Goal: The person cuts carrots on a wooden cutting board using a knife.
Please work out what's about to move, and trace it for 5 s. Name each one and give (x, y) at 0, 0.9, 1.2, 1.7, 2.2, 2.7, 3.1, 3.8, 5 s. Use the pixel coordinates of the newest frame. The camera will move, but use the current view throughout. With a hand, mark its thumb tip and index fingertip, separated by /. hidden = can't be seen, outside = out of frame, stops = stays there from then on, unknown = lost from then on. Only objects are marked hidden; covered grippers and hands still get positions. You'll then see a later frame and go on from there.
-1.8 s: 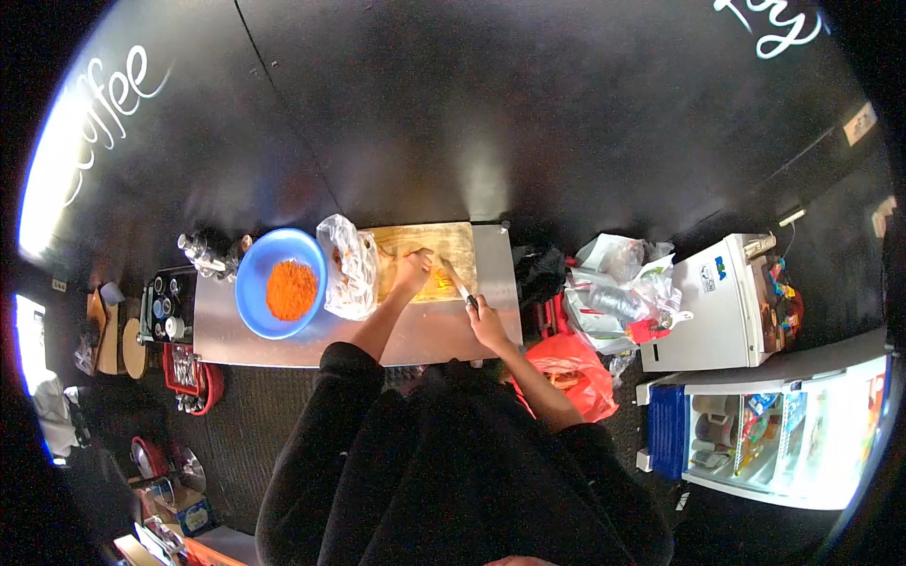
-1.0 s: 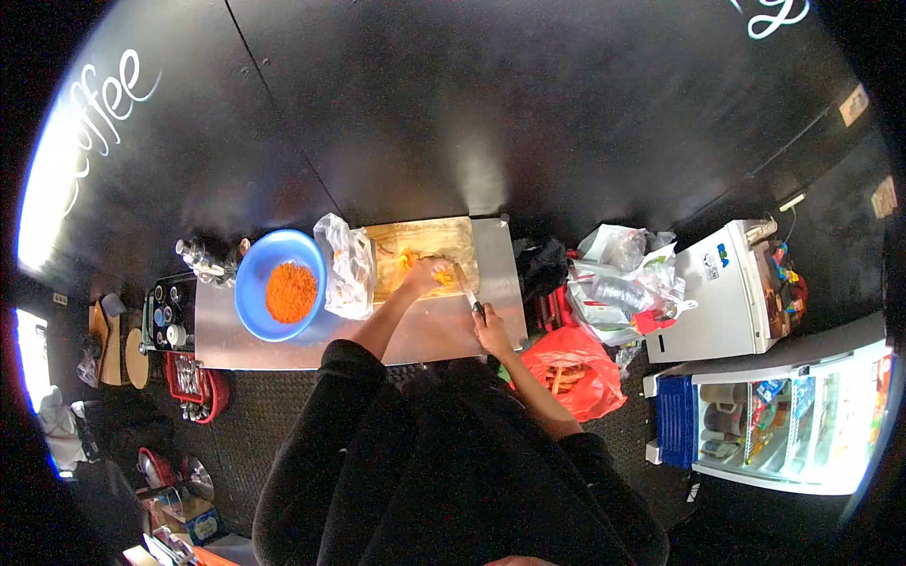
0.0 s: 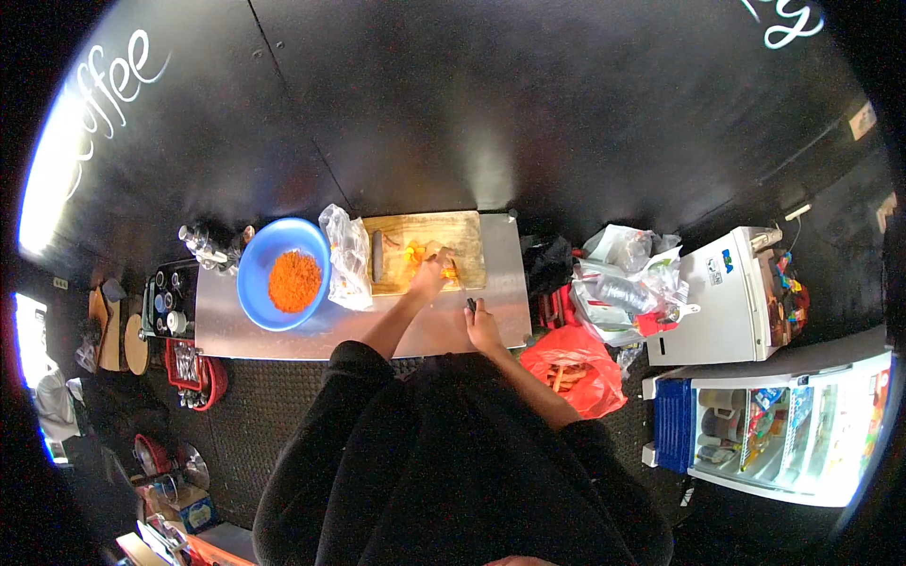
black-handled kitchen knife: (466, 290) (459, 277) (456, 277) (453, 271) (454, 275) (453, 273) (451, 267) stops
left hand: (450, 278)/(449, 253) (442, 281)/(449, 275) (443, 278)/(447, 275) (443, 277)/(447, 275) (441, 277)/(446, 275) (439, 281)/(445, 274) (439, 282)/(443, 275) (438, 280)/(442, 276) (437, 278)/(432, 271)
right hand: (465, 308)/(478, 299) (459, 293)/(469, 288) (455, 294)/(466, 286) (453, 287)/(463, 281) (453, 291)/(463, 282) (454, 293)/(463, 287) (455, 284)/(461, 278) (452, 295)/(459, 280) (450, 288)/(456, 270)

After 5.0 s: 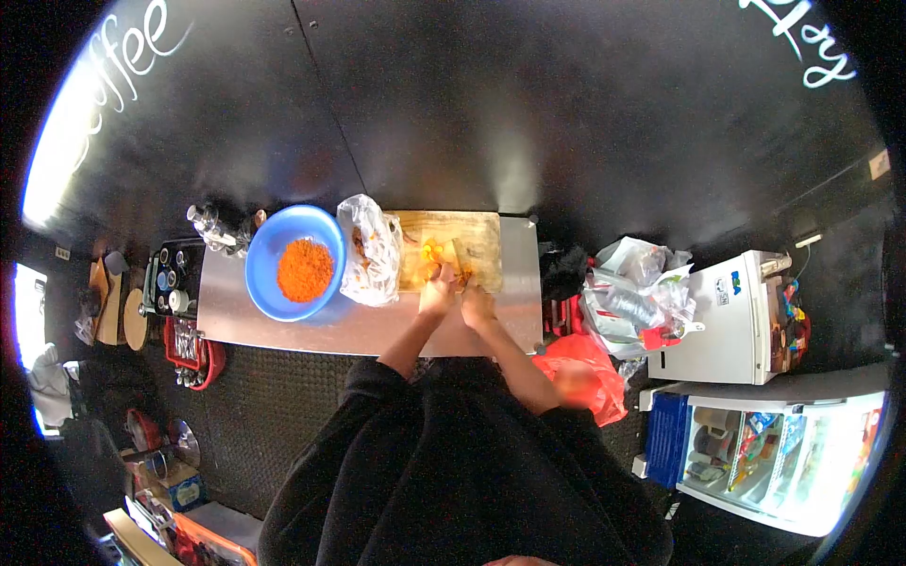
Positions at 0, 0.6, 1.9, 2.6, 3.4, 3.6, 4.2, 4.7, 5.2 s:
black-handled kitchen knife: (462, 272) (461, 274) (483, 276) (498, 283) (480, 280) (482, 282) (470, 271) (484, 282) (487, 283)
left hand: (454, 280)/(449, 272) (452, 280)/(448, 271) (460, 268)/(464, 267) (475, 254)/(453, 237) (473, 261)/(444, 241) (468, 261)/(446, 246) (470, 258)/(440, 235) (486, 276)/(454, 226) (475, 257)/(460, 233)
right hand: (465, 290)/(473, 272) (462, 294)/(470, 277) (483, 280)/(484, 286) (505, 277)/(501, 294) (488, 280)/(483, 296) (490, 280)/(484, 296) (480, 292)/(490, 282) (485, 294)/(496, 283) (500, 302)/(511, 296)

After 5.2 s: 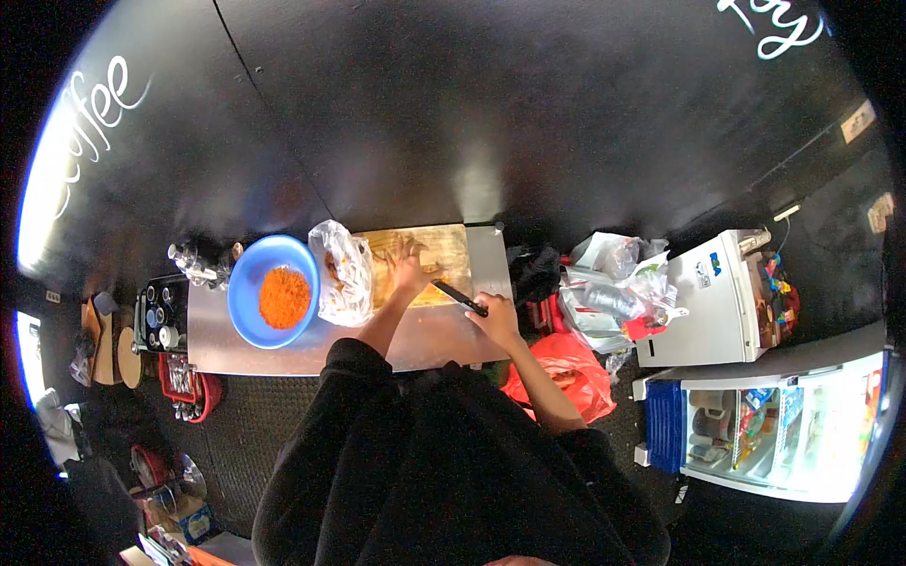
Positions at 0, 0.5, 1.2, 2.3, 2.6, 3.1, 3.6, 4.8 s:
black-handled kitchen knife: (456, 294) (468, 292) (449, 277) (452, 301) (449, 295) (365, 287) (294, 289) (293, 306)
bunch of carrot pieces: (438, 288) (438, 288) (438, 288) (439, 285) (441, 283) (349, 275) (277, 289) hidden
left hand: (443, 270)/(426, 248) (430, 270)/(431, 266) (411, 300)/(410, 293) (440, 292)/(439, 279) (442, 287)/(440, 279) (347, 282)/(342, 273) (270, 293)/(269, 287) (277, 289)/(260, 294)
right hand: (470, 312)/(480, 305) (479, 307)/(489, 303) (463, 280)/(464, 271) (454, 305)/(459, 307) (457, 301)/(458, 303) (371, 295)/(374, 303) (302, 297)/(308, 293) (303, 308)/(303, 317)

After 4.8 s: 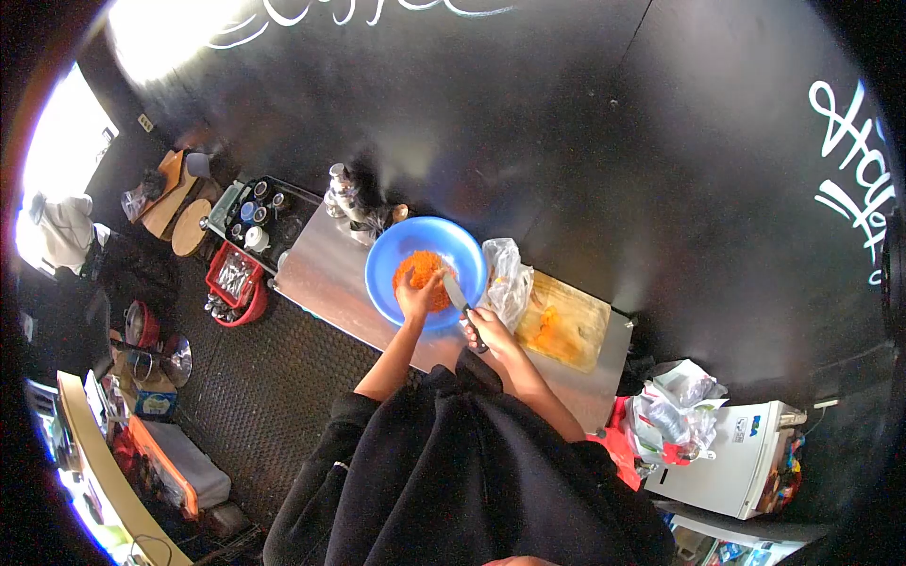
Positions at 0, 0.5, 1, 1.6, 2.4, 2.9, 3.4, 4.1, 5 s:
black-handled kitchen knife: (460, 303) (465, 303) (465, 308) (521, 316) (590, 368) (562, 366) (564, 355) (455, 294) (475, 306)
left hand: (440, 276)/(412, 268) (430, 278)/(424, 266) (441, 270)/(426, 263) (466, 300)/(477, 273) (550, 360)/(556, 343) (565, 358)/(571, 345) (560, 338)/(564, 333) (426, 270)/(419, 264) (469, 283)/(447, 251)
right hand: (470, 310)/(463, 318) (476, 313)/(469, 322) (478, 316)/(471, 324) (526, 331)/(520, 332) (596, 378)/(598, 377) (561, 375)/(562, 379) (564, 366)/(561, 371) (462, 306)/(460, 315) (485, 317)/(479, 326)

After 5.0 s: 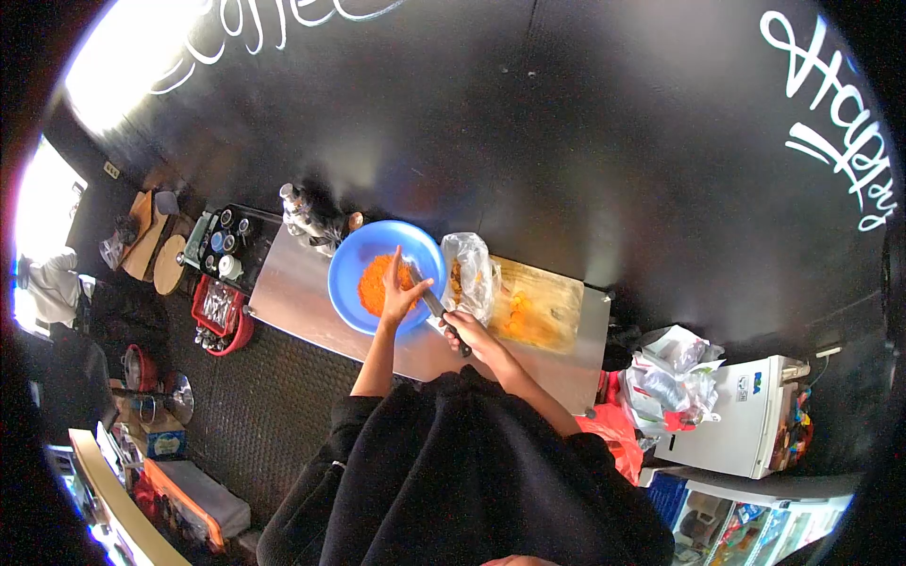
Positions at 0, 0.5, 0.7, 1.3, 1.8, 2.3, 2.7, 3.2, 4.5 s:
black-handled kitchen knife: (435, 306) (476, 327) (518, 335) (559, 356) (567, 363) (566, 351) (554, 347) (561, 346) (554, 338)
bunch of carrot strips: hidden hidden hidden (524, 319) (523, 310) (525, 301) (533, 324) (543, 334) (542, 331)
left hand: (426, 283)/(402, 253) (413, 288)/(405, 286) (441, 305)/(436, 287) (515, 315)/(525, 304) (518, 302)/(526, 301) (530, 297)/(530, 295) (542, 326)/(542, 324) (548, 336)/(547, 334) (548, 337)/(545, 335)
right hand: (446, 315)/(442, 325) (486, 336)/(481, 345) (527, 343)/(521, 353) (561, 365)/(555, 371) (568, 373)/(563, 378) (567, 363)/(562, 366) (553, 363)/(555, 361) (559, 366)/(569, 356) (554, 359)/(563, 342)

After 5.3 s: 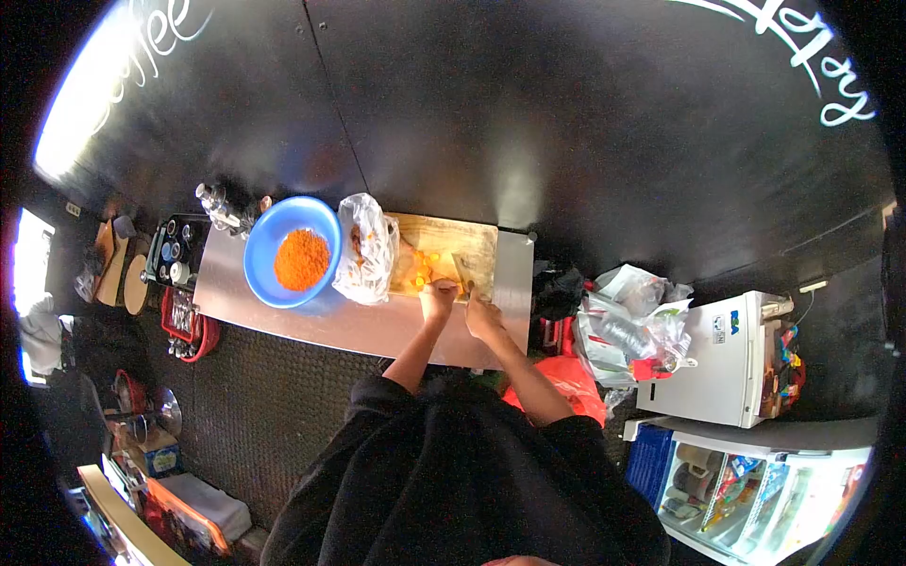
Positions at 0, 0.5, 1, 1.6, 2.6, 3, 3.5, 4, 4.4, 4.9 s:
left hand: (456, 287)/(453, 285) (455, 286)/(455, 282) (453, 285)/(451, 282) (456, 289)/(456, 286) (454, 288)/(455, 286) (453, 288)/(454, 287) (453, 289)/(455, 287) (454, 286)/(455, 284) (433, 278)/(435, 272) (464, 303)/(480, 286)
right hand: (468, 307)/(477, 282) (463, 311)/(472, 301) (465, 301)/(475, 287) (464, 302)/(473, 291) (463, 307)/(472, 293) (463, 307)/(474, 292) (458, 314)/(470, 297) (478, 301)/(479, 285) (492, 299)/(494, 280) (489, 303)/(481, 286)

